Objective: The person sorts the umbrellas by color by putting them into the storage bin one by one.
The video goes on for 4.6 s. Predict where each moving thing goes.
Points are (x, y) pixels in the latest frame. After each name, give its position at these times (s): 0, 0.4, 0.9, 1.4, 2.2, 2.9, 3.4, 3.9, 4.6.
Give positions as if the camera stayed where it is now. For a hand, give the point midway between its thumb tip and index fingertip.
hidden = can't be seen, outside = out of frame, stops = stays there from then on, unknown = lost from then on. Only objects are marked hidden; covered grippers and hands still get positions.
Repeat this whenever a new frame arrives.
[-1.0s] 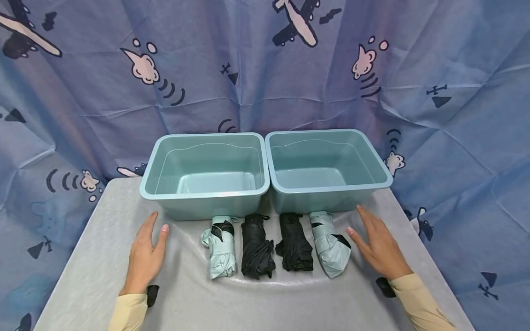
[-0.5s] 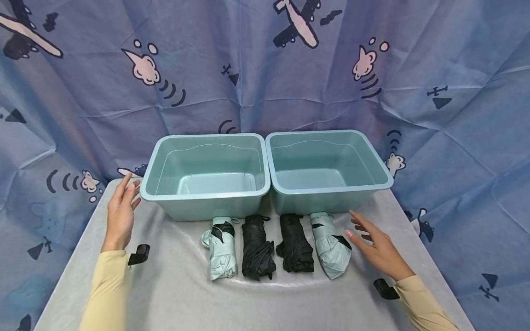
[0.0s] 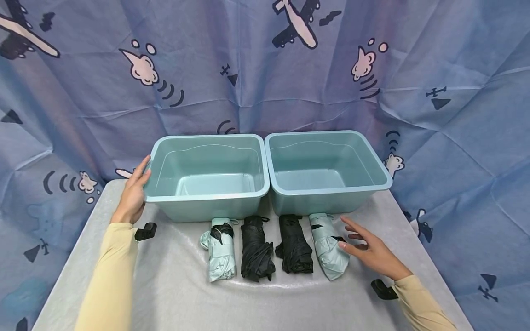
light blue folded umbrella: (329, 246) (329, 246) (329, 246) (323, 245) (338, 243) (329, 238) (292, 210) (244, 180) (192, 159)
right hand: (349, 229) (343, 232) (331, 234) (323, 235) (341, 231) (334, 230) (296, 204) (247, 171) (193, 148)

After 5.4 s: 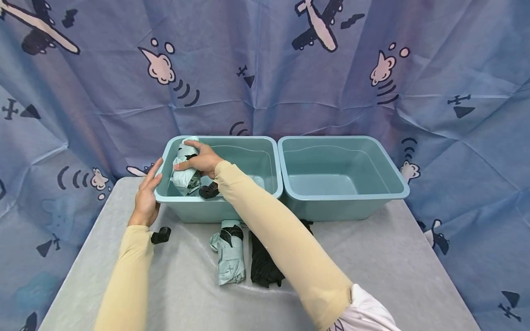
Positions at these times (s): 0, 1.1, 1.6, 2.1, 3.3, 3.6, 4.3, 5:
light blue folded umbrella: (186, 166) (181, 174) (184, 178) (187, 181) (193, 185) stops
right hand: (188, 154) (185, 166) (187, 169) (188, 170) (195, 154) (189, 154) (221, 172) (278, 212)

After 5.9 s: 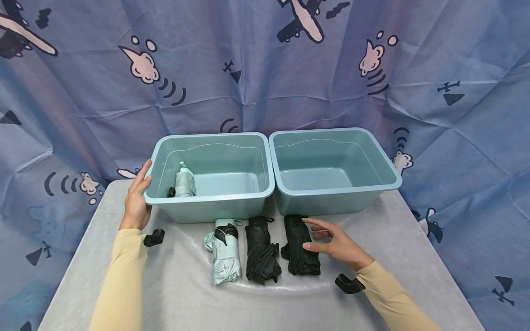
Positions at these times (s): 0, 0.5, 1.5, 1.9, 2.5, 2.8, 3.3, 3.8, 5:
black folded umbrella: (300, 246) (300, 245) (304, 245) (313, 248) (328, 231) (324, 216) (322, 178) (316, 155) (291, 163)
right hand: (312, 232) (301, 239) (302, 239) (313, 242) (329, 227) (328, 210) (324, 171) (315, 148) (289, 158)

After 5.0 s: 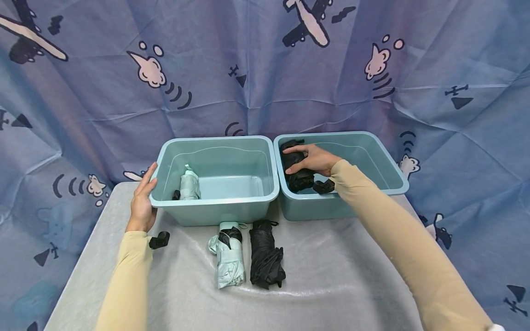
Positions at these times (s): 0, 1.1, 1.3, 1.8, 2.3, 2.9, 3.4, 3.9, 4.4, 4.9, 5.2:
black folded umbrella: (296, 166) (296, 174) (296, 175) (296, 178) (293, 184) stops
right hand: (294, 161) (291, 173) (291, 173) (291, 176) (293, 175) (297, 162) (303, 163) (303, 199) (295, 230) (281, 242) (270, 245)

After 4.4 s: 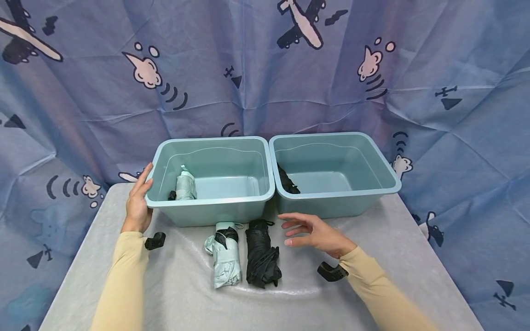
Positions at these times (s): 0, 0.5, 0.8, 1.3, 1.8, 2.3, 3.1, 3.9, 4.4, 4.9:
black folded umbrella: (262, 253) (262, 253) (262, 253) (260, 254) (258, 254) (262, 253) (278, 243) (308, 184) (317, 155) (314, 153)
right hand: (290, 229) (276, 241) (266, 244) (259, 246) (257, 249) (263, 247) (282, 240) (313, 180) (322, 149) (315, 149)

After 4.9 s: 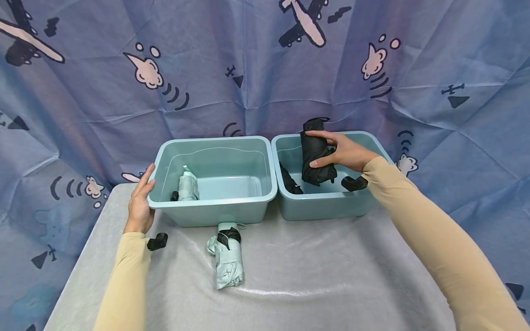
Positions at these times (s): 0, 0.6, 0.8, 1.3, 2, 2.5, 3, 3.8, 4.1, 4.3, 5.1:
black folded umbrella: (317, 153) (307, 166) (305, 169) (303, 172) (302, 176) (302, 181) stops
right hand: (317, 149) (307, 167) (306, 171) (305, 177) (304, 179) (305, 179) (307, 172) (310, 159) (305, 171) (299, 185) (258, 239)

